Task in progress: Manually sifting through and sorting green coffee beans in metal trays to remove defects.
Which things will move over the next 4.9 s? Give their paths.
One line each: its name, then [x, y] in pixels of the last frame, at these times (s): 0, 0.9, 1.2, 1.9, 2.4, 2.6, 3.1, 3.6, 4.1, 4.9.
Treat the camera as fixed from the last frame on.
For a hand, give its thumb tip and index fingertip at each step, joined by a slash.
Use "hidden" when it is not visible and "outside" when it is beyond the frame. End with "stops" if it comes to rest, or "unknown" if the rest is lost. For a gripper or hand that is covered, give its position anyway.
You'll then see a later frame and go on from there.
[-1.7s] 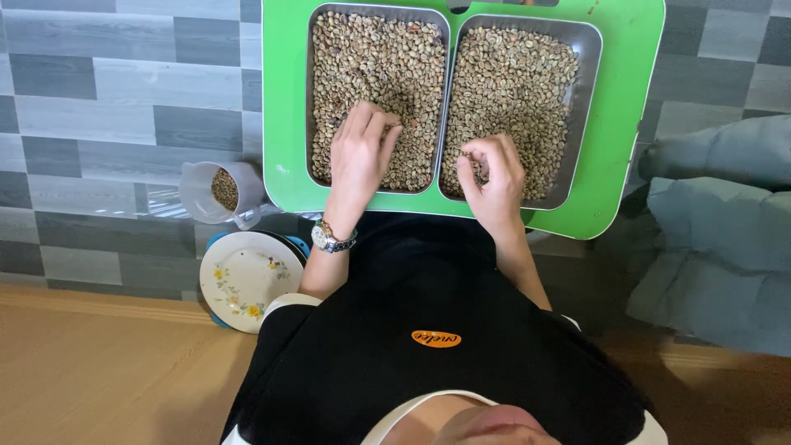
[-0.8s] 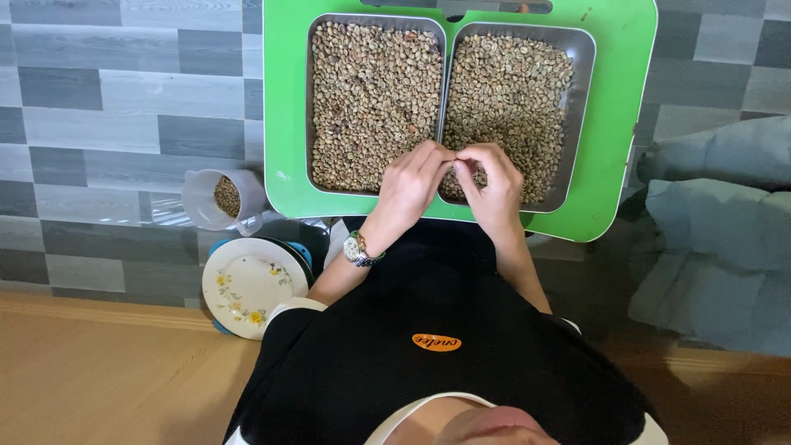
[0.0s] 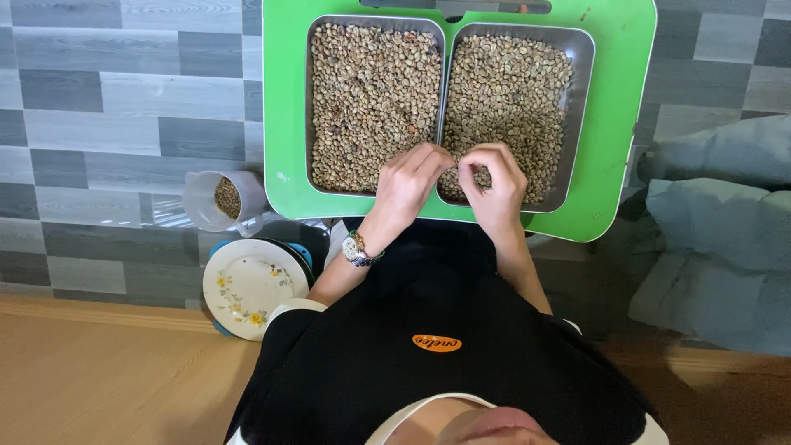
green coffee bean: [452, 162] [473, 158] hidden hidden hidden hidden hidden hidden hidden hidden
green coffee bean: hidden hidden hidden hidden [427, 106] [415, 102] [405, 120] hidden hidden hidden
green coffee bean: hidden hidden hidden hidden hidden hidden hidden [406, 145] [457, 161] [457, 162]
left hand: [449, 158]/[448, 167] [470, 160]/[469, 170] [453, 142]/[461, 140] [419, 120]/[426, 117] [425, 108]/[432, 98] [415, 104]/[419, 89] [402, 121]/[407, 118] [402, 146]/[412, 140] [448, 166]/[457, 163] [452, 166]/[452, 173]
right hand: [466, 156]/[464, 161] [473, 158]/[474, 154] [470, 162]/[471, 152] [461, 164]/[461, 154] [459, 164]/[457, 154] [457, 165]/[457, 154] [452, 166]/[452, 157] [447, 166]/[452, 157] [452, 162]/[459, 160] [466, 158]/[467, 163]

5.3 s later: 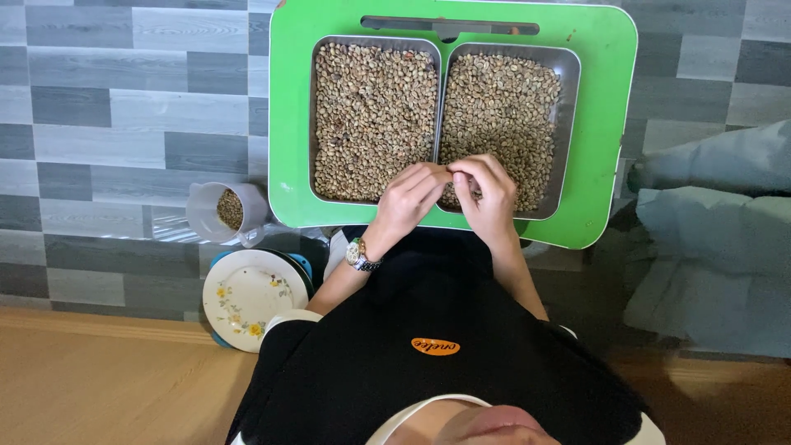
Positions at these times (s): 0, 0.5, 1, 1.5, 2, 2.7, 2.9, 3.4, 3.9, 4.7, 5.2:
green coffee bean: hidden hidden hidden hidden hidden hidden hidden hidden hidden [392, 153] [445, 176]
left hand: [451, 173]/[446, 184] [448, 170]/[450, 175] [448, 173]/[451, 171] [448, 172]/[451, 170] [446, 175]/[449, 175] [423, 162]/[423, 156] [389, 150]/[363, 129] [387, 153]/[381, 147] [388, 152]/[382, 153] [395, 154]/[388, 153] [445, 182]/[440, 178]
right hand: [458, 170]/[451, 167] [449, 171]/[453, 171] [451, 170]/[456, 172] [452, 171]/[454, 169] [453, 171]/[455, 171] [456, 165]/[455, 167] [460, 163]/[459, 168] [452, 169]/[453, 171] [449, 172]/[449, 173] stops

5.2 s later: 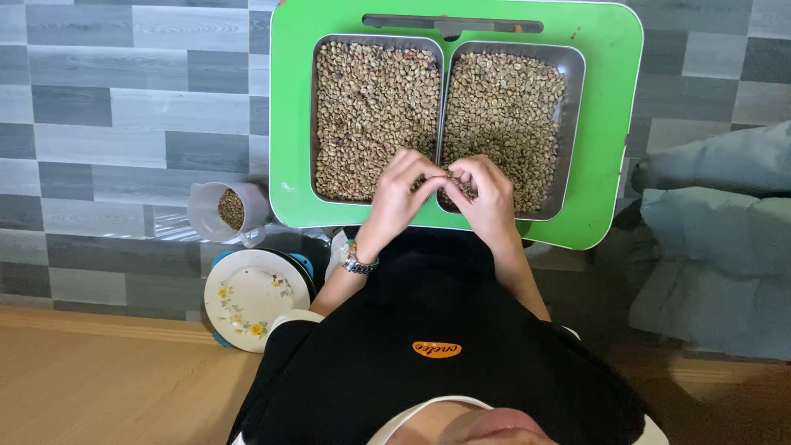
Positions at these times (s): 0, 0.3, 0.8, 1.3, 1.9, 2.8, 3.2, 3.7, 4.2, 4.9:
green coffee bean: hidden hidden hidden hidden hidden hidden hidden hidden [432, 165] [451, 168]
left hand: [448, 181]/[443, 177] [454, 183]/[447, 179] [454, 178]/[440, 183] [456, 179]/[432, 188] [457, 182]/[438, 188] [409, 162]/[383, 143] [404, 157]/[394, 155] [408, 156]/[396, 159] [430, 165]/[421, 170] [453, 172]/[450, 177]
right hand: [446, 173]/[452, 168] [452, 174]/[454, 175] [451, 175]/[452, 176] [458, 173]/[460, 175] [449, 177]/[450, 177] [462, 169]/[469, 171] [462, 166]/[468, 169] [450, 172]/[458, 172] [446, 175]/[453, 167] [453, 171]/[453, 167]

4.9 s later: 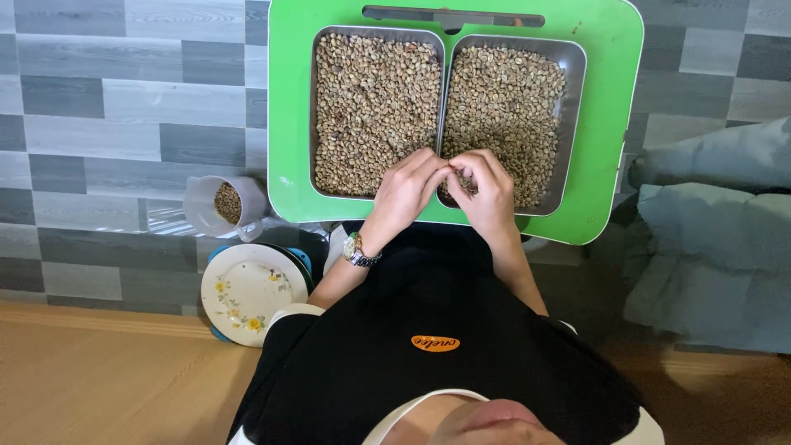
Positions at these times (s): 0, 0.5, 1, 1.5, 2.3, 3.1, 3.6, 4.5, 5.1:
green coffee bean: hidden hidden hidden hidden hidden hidden [404, 146] [449, 168] [454, 166]
left hand: [451, 169]/[448, 174] [449, 165]/[449, 170] [449, 168]/[448, 171] [450, 171]/[448, 172] [403, 151]/[380, 131] [396, 151]/[393, 149] [399, 150]/[405, 147] [449, 171]/[457, 170] [451, 168]/[463, 165]
right hand: [451, 168]/[451, 163] [455, 162]/[452, 161] [469, 155]/[469, 155] [452, 167]/[454, 167] [474, 156]/[479, 160] [462, 161]/[468, 166] [456, 165]/[462, 169] [454, 170]/[452, 167] [460, 162]/[460, 162]

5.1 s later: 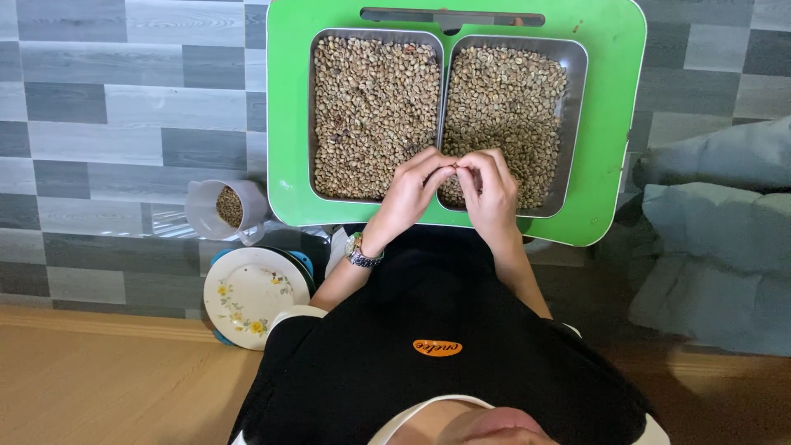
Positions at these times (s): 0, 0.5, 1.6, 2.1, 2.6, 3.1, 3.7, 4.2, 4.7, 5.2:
green coffee bean: [455, 166] [482, 159] hidden hidden hidden hidden hidden hidden hidden hidden
green coffee bean: hidden hidden hidden hidden [410, 152] [446, 170] [449, 172] [446, 178] hidden hidden
left hand: [451, 168]/[463, 165] [475, 165]/[481, 164] [401, 165]/[390, 147] [405, 152]/[400, 152] [411, 153]/[407, 151] [446, 174]/[448, 172] [447, 176]/[441, 181] [451, 179]/[435, 187] [416, 154]/[399, 139] [397, 153]/[389, 146]
right hand: [461, 162]/[460, 162] [482, 156]/[486, 153] [459, 161]/[464, 157] [452, 167]/[453, 167] [448, 167]/[450, 167] [452, 169]/[447, 165] [449, 171]/[452, 171] [447, 176]/[448, 178] [466, 163]/[468, 171] [473, 160]/[480, 167]

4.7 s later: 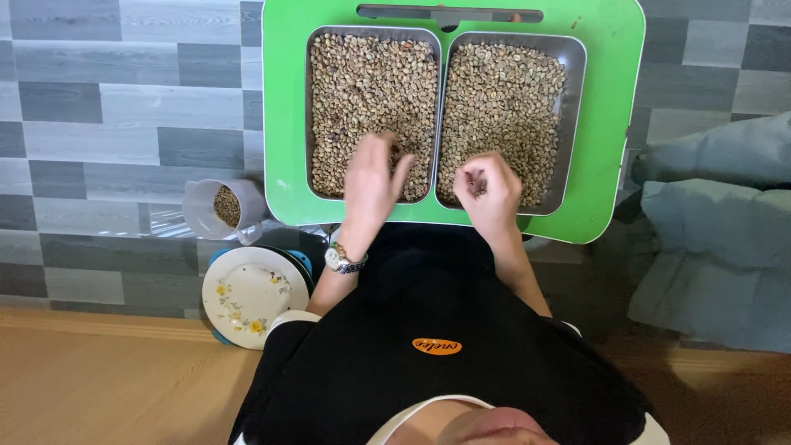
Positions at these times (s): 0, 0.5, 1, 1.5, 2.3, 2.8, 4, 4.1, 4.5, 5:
left hand: [414, 153]/[397, 139] [395, 153]/[387, 146] [394, 153]/[392, 149] [396, 155]/[389, 153] [444, 171]/[438, 172] [448, 173]/[445, 178] [451, 172]/[444, 179] [453, 171]/[444, 178] [413, 155]/[402, 154] [396, 154]/[386, 147]
right hand: [465, 163]/[466, 170] [472, 160]/[478, 167] [463, 160]/[468, 169] [458, 164]/[462, 169] [446, 168]/[453, 162] [449, 169]/[452, 170] [471, 160]/[468, 164] [470, 160]/[469, 164] [462, 160]/[463, 164] [458, 164]/[457, 167]

